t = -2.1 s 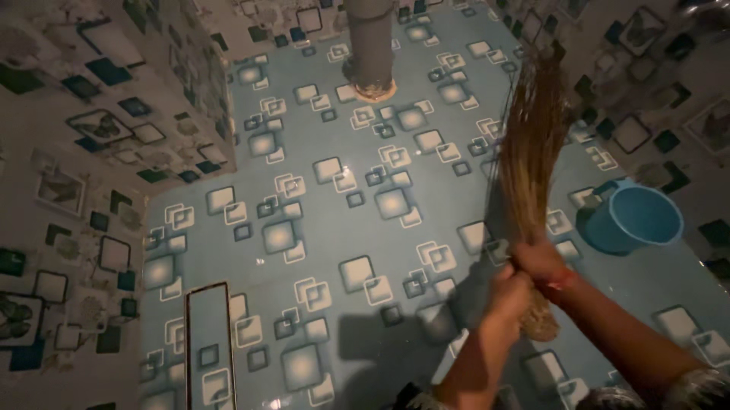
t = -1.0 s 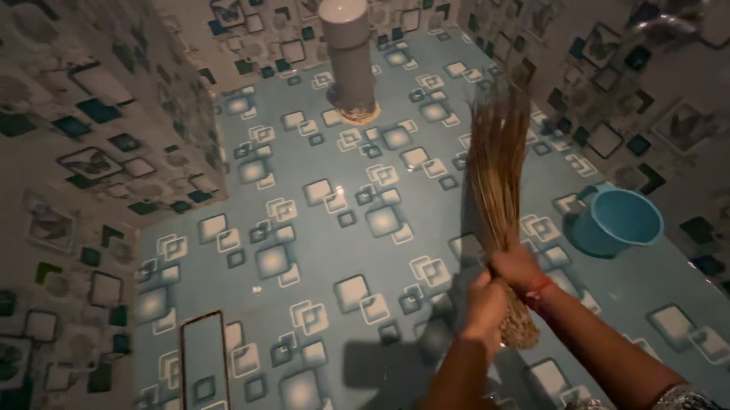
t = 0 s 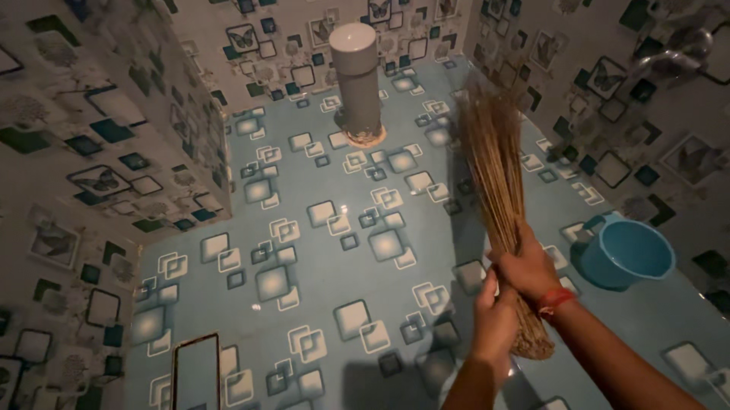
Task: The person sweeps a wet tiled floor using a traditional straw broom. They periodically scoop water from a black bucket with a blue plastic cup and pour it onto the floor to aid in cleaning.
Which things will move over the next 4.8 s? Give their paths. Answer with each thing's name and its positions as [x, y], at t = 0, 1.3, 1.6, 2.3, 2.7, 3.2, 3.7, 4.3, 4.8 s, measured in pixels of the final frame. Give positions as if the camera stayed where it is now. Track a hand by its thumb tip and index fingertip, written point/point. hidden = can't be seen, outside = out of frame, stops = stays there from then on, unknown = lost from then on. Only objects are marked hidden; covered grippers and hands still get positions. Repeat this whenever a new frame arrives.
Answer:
straw broom: [503, 216] [497, 189] [463, 203] [501, 172] [480, 179] [449, 175] [514, 165] [470, 192] [509, 208]
left hand: [509, 282]/[506, 262] [495, 258]/[507, 255] [470, 265]/[481, 261] [505, 253]/[497, 248] [482, 258]/[469, 256] [494, 253]/[484, 247] [507, 258]/[524, 254] [479, 266]/[501, 273] [520, 287]/[522, 289]
right hand: [494, 253]/[517, 220] [493, 230]/[503, 216] [460, 236]/[457, 223] [499, 215]/[516, 194] [475, 214]/[475, 210] [458, 204]/[453, 196] [518, 196]/[522, 186] [484, 225]/[482, 221] [506, 261]/[518, 233]

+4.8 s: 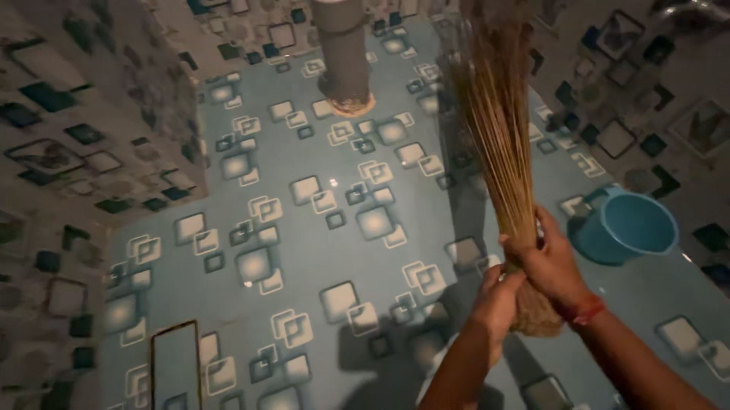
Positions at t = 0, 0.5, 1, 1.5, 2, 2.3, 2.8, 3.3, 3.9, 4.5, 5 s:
straw broom: [508, 177] [502, 208] [421, 210] [496, 197] [448, 203] [397, 206] [368, 244] [277, 270] [217, 265] [300, 193] [284, 221]
left hand: [518, 266]/[519, 266] [485, 295]/[506, 313] [431, 289]/[445, 293] [488, 275]/[499, 279] [439, 278]/[447, 287] [391, 277]/[405, 287] [362, 329]/[378, 336] [267, 389]/[285, 381] [250, 362]/[271, 349] [308, 257]/[330, 259] [312, 275]/[332, 270]
right hand: [504, 237]/[516, 205] [486, 278]/[509, 244] [428, 272]/[430, 232] [487, 255]/[499, 215] [440, 266]/[452, 227] [392, 262]/[410, 236] [350, 281]/[357, 275] [272, 302]/[280, 295] [216, 291]/[235, 248] [302, 222]/[323, 195] [295, 248]/[295, 234]

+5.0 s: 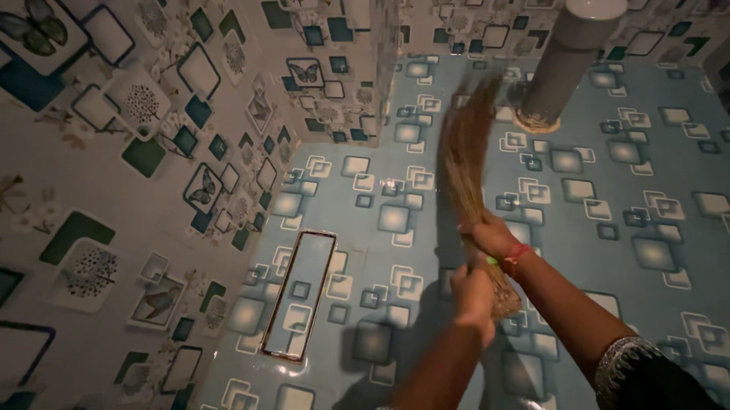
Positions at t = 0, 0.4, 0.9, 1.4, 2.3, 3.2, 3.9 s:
straw broom: [469, 199] [469, 192] [494, 181] [464, 181] [474, 181] [526, 179] [482, 216]
left hand: [480, 255]/[495, 260] [500, 264]/[499, 253] [505, 242]/[511, 239] [502, 243]/[503, 239] [495, 238]/[510, 235] [556, 252]/[573, 257] [527, 276]/[537, 292]
right hand: [463, 227]/[462, 216] [469, 221]/[475, 200] [490, 201]/[488, 198] [464, 206]/[460, 193] [471, 201]/[467, 197] [525, 209]/[527, 180] [488, 246]/[484, 228]

